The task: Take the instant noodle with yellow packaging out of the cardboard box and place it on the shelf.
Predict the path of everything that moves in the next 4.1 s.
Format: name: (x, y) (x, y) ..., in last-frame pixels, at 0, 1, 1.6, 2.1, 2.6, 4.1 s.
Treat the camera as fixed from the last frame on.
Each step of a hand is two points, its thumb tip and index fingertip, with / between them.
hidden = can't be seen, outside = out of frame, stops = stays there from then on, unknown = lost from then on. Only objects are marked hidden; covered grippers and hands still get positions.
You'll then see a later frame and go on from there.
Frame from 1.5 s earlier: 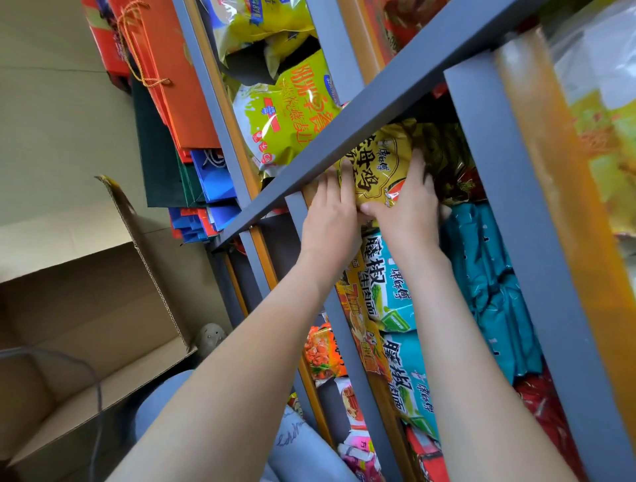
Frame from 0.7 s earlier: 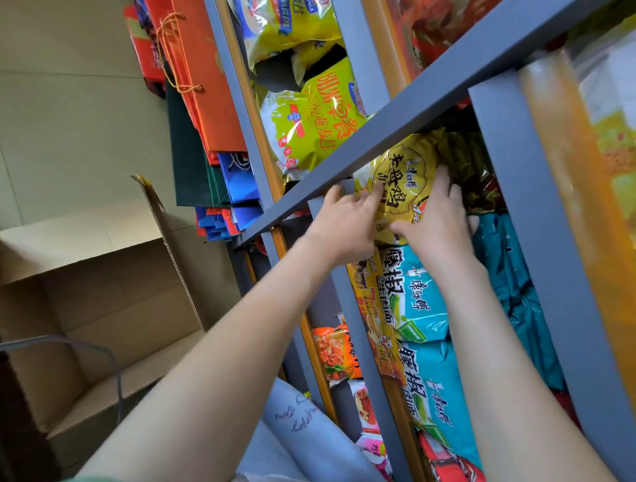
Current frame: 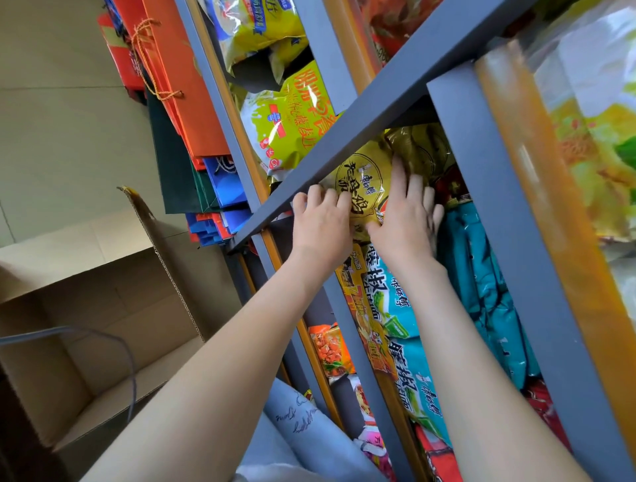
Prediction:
teal instant noodle packet: (419, 390) (419, 390) (419, 390) (435, 393) (452, 393) (446, 434)
left hand: (347, 220)/(339, 198) (371, 209)/(357, 174) (372, 229)/(352, 182) (437, 421)/(417, 366) (434, 406)/(420, 361) (503, 341)/(503, 329)
right hand: (372, 217)/(400, 151) (371, 192)/(418, 152) (381, 214)/(424, 170) (425, 358)/(441, 335) (438, 378)/(460, 341) (537, 345)/(530, 328)

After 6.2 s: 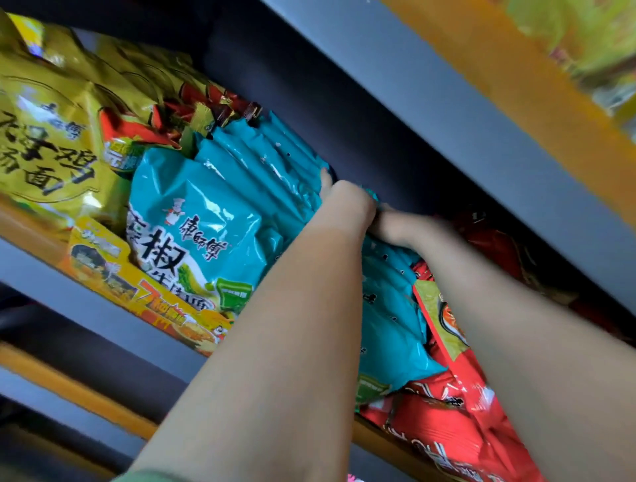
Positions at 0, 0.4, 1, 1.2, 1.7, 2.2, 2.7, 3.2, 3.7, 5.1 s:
teal instant noodle packet: (194, 231) (194, 231) (148, 235) (166, 226) (209, 239) (223, 248) (233, 251) (231, 248) (222, 239) (238, 245)
teal instant noodle packet: (383, 358) (383, 358) (383, 358) (352, 347) (343, 328) (340, 341) stops

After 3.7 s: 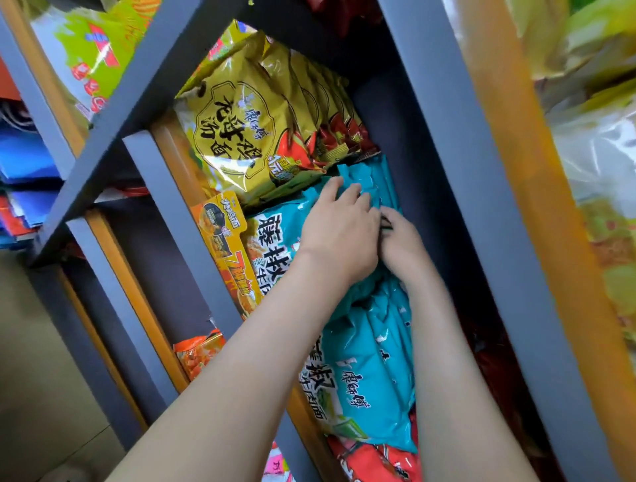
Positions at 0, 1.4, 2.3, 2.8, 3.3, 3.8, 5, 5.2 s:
yellow instant noodle packet: (234, 129) (234, 129) (234, 129) (234, 129) (234, 129) (248, 129) (248, 137) (248, 136)
teal instant noodle packet: (298, 244) (306, 253) (304, 247) (305, 247) (308, 266) stops
left hand: (373, 222)/(373, 204) (380, 228)/(382, 196) (382, 228)/(385, 195) (380, 221)/(385, 188) (266, 124)/(239, 103) (282, 159)/(246, 121) (318, 143)/(328, 108) (330, 137)/(347, 119)
right hand: (375, 225)/(370, 211) (378, 214)/(371, 220) (380, 210)/(383, 190) (406, 193)/(399, 199) (301, 107)/(299, 81) (264, 108)/(282, 72) (345, 113)/(334, 104) (340, 124)/(338, 110)

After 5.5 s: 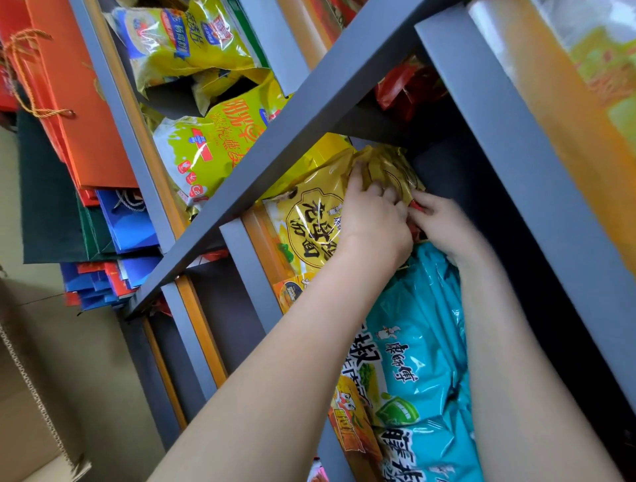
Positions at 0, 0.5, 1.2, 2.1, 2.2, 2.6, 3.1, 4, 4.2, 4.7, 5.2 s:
yellow instant noodle packet: (318, 219) (317, 220) (337, 232) (331, 230) (322, 219) stops
teal instant noodle packet: (393, 358) (393, 358) (393, 358) (393, 358) (393, 358) (393, 358) (405, 331) (394, 342) stops
teal instant noodle packet: (427, 457) (427, 457) (427, 457) (427, 457) (427, 457) (427, 457) outside outside outside (461, 481) outside
left hand: (408, 214)/(401, 193) (417, 208)/(418, 184) (411, 223)/(418, 192) (420, 202)/(430, 188) (416, 186)/(427, 176) (393, 367)/(367, 241) (387, 331)/(391, 264) (438, 411)/(427, 387) (456, 417)/(439, 388) (448, 401)/(432, 377) (200, 443)/(184, 438)
right hand: (408, 210)/(403, 191) (427, 195)/(431, 187) (419, 211)/(419, 188) (438, 215)/(426, 206) (441, 207)/(438, 205) (361, 363)/(407, 263) (382, 384)/(432, 330) (422, 448)/(461, 428) (428, 462)/(452, 419) (439, 467)/(463, 415) (245, 481)/(269, 429)

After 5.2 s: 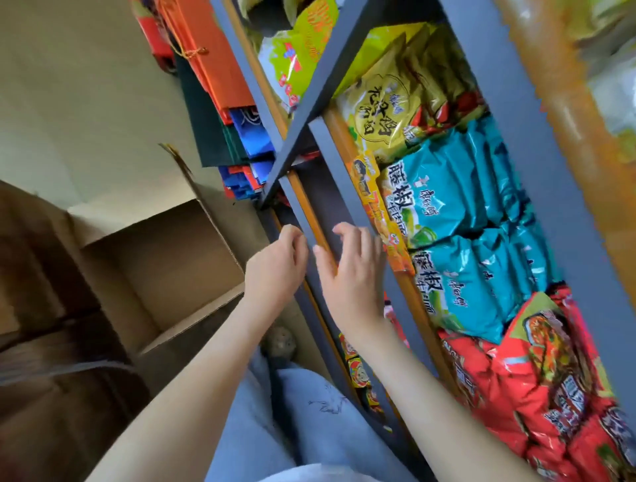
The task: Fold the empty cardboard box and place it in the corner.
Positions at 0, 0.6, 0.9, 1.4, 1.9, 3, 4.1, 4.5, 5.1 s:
open cardboard box: (159, 263) (159, 263) (168, 259) (176, 257) (158, 232) (61, 7) outside outside outside
left hand: (304, 237)/(297, 238) (131, 299)/(123, 301) (138, 312)/(104, 323) (123, 303)/(122, 307) (77, 269)/(74, 265) outside outside outside outside
right hand: (322, 241)/(335, 228) (207, 245)/(216, 232) (210, 250)/(217, 228) (229, 232)/(230, 233) (210, 184)/(212, 190) outside outside outside outside

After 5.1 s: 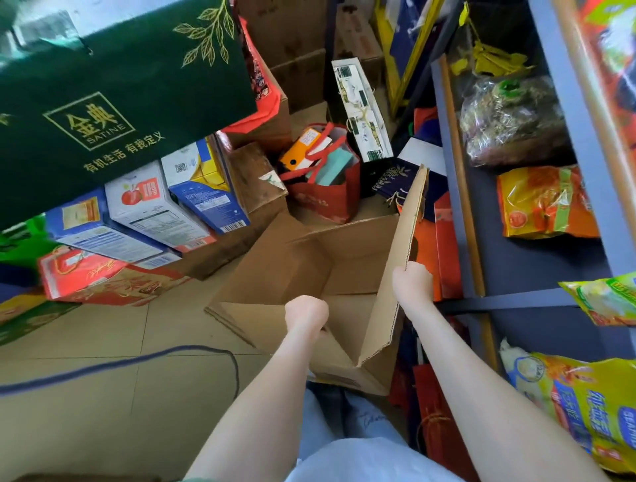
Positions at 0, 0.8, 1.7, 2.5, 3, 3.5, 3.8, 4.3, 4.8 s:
open cardboard box: (323, 293) (316, 286) (328, 274) (328, 272) (328, 269) (324, 268) (325, 270) (328, 273) (332, 274)
left hand: (319, 307)/(321, 310) (317, 330)/(316, 328) (323, 318)/(331, 305) (352, 284)/(348, 266) (302, 270)/(293, 255) (282, 274)/(275, 255) (289, 282)/(282, 266) (297, 289)/(296, 273) (312, 295)/(305, 278)
right hand: (405, 272)/(397, 280) (369, 304)/(373, 298) (349, 311)/(374, 302) (360, 299)/(372, 287) (350, 292)/(369, 276) (352, 296)/(368, 276) (359, 303)/(375, 282) (325, 307)/(322, 290) (342, 289)/(344, 276)

